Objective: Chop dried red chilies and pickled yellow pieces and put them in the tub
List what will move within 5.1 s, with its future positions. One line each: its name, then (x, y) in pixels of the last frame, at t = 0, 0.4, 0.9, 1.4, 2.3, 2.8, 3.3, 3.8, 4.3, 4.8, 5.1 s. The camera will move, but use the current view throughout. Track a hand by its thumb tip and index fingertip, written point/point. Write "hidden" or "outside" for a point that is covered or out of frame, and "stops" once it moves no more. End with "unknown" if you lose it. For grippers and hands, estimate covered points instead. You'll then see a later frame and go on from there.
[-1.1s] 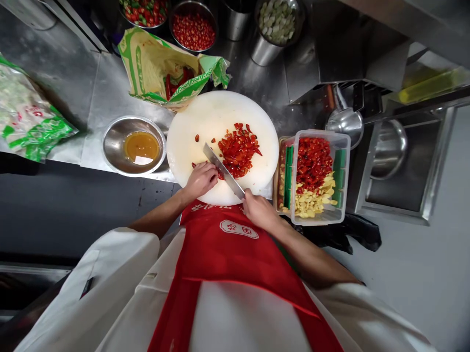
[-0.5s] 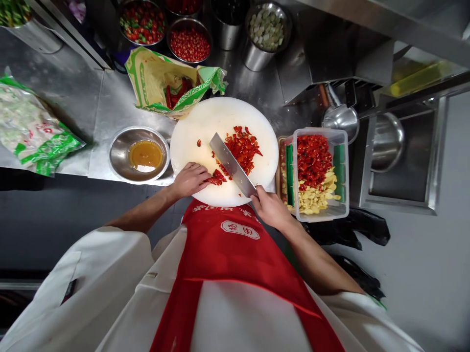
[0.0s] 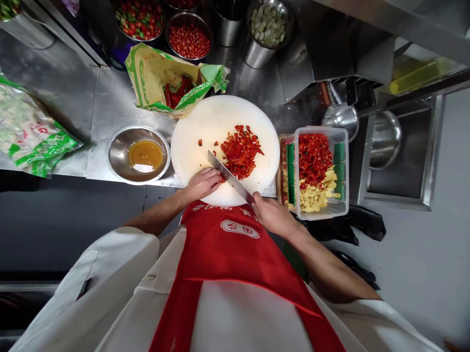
steel cleaver with black handle: (231, 178) (227, 167) (214, 169) (211, 167) (207, 169) (207, 175) (203, 169) (271, 183) (250, 190) (237, 191) (275, 189)
pile of chopped red chilies: (240, 152) (240, 152) (240, 152) (240, 152) (240, 152) (240, 152) (240, 152) (240, 152) (245, 155) (235, 148) (262, 150)
left hand: (220, 183)/(222, 181) (215, 186)/(218, 183) (216, 184)/(218, 182) (213, 188)/(217, 186) (205, 191)/(208, 190) (201, 192)/(204, 192) (197, 192)/(200, 192) (207, 171)/(210, 169) (235, 183)/(241, 164) (239, 171)/(233, 157) (282, 168)/(279, 153)
right hand: (250, 203)/(250, 201) (248, 195)/(247, 191) (240, 196)/(239, 193) (236, 197)/(235, 192) (226, 199)/(227, 194) (220, 203)/(223, 199) (215, 202)/(218, 197) (263, 208)/(268, 211) (243, 211)/(247, 214) (237, 206)/(238, 206) (274, 204)/(276, 206)

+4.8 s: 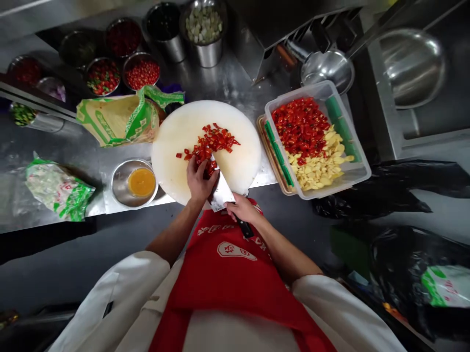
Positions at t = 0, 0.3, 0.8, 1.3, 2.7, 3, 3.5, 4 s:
steel cleaver with black handle: (222, 190) (255, 177) (325, 149) (334, 157) (241, 151) (332, 118) (367, 106) (258, 152)
pile of chopped red chilies: (209, 150) (234, 142) (313, 121) (287, 116) (229, 129) (322, 93) (300, 122) (300, 122)
left hand: (217, 170)/(207, 159) (252, 153)/(242, 139) (329, 127)/(321, 112) (299, 117)/(299, 109) (241, 126)/(237, 116) (339, 88)/(339, 73) (299, 106)/(298, 104) (197, 152)/(186, 143)
right hand: (225, 205)/(227, 205) (259, 193)/(262, 194) (322, 162)/(326, 161) (341, 182)/(344, 182) (246, 168)/(250, 169) (328, 144)/(331, 148) (366, 139)/(368, 144) (270, 173)/(273, 176)

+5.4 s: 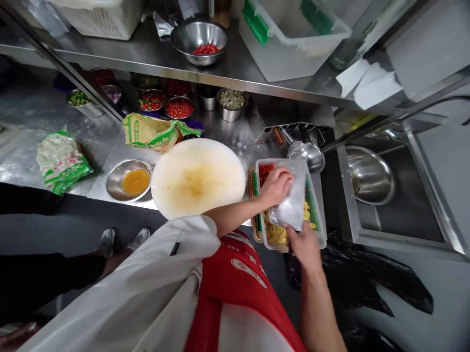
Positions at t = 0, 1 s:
steel cleaver with black handle: (291, 198) (215, 185)
left hand: (288, 180)/(291, 178) (136, 253)/(139, 254)
right hand: (284, 222)/(290, 227) (215, 203)/(223, 204)

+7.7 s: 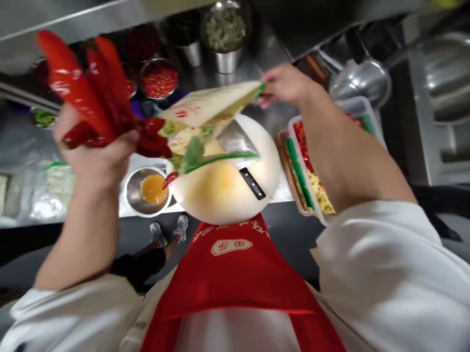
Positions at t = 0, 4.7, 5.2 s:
bunch of whole red chilies: (99, 103) hidden (195, 161)

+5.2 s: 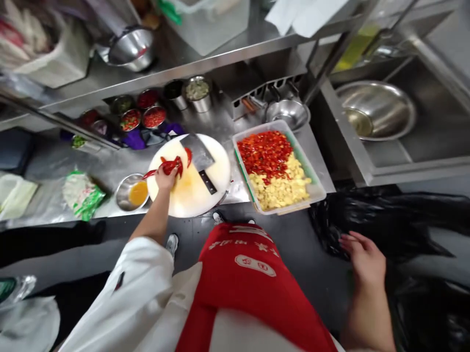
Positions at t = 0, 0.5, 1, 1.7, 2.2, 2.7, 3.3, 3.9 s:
steel cleaver with black handle: (199, 156) (201, 156) (209, 169) (202, 162) (211, 159) (202, 162) (203, 161) (199, 165)
left hand: (175, 170)/(165, 166) (181, 161)/(172, 156) (187, 160)/(178, 149) (197, 176)/(189, 161) (190, 166)/(192, 164) (191, 171)/(190, 159) (191, 167)/(193, 165) (190, 166)/(192, 166)
right hand: (351, 235)/(352, 234) (209, 189)/(210, 178) (218, 206)/(220, 197) (216, 193)/(216, 187) (227, 191)/(225, 185) (215, 187)/(216, 175) (207, 182)/(209, 181) (209, 182)/(212, 182)

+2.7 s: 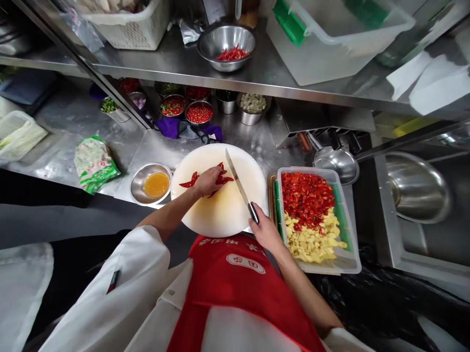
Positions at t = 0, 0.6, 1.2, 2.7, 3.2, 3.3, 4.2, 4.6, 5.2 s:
steel cleaver with black handle: (237, 180) (239, 179) (235, 184) (232, 167) (223, 174) (220, 163) (219, 168) (230, 189) (224, 177)
bunch of whole red chilies: (211, 180) (204, 180) stops
left hand: (222, 184)/(224, 171) (223, 181)/(224, 178) (222, 178)/(222, 179) (222, 190)/(217, 175) (222, 187)/(219, 178) (222, 188)/(219, 178) (221, 193)/(223, 188) (219, 194)/(221, 189) (216, 199)/(216, 191)
right hand: (251, 218)/(251, 202) (242, 207)/(243, 205) (248, 211)/(249, 211) (239, 195)/(242, 194) (236, 198)/(238, 198) (230, 189)/(232, 188) (229, 192)/(231, 191) (243, 217)/(245, 218) (232, 204)/(235, 204)

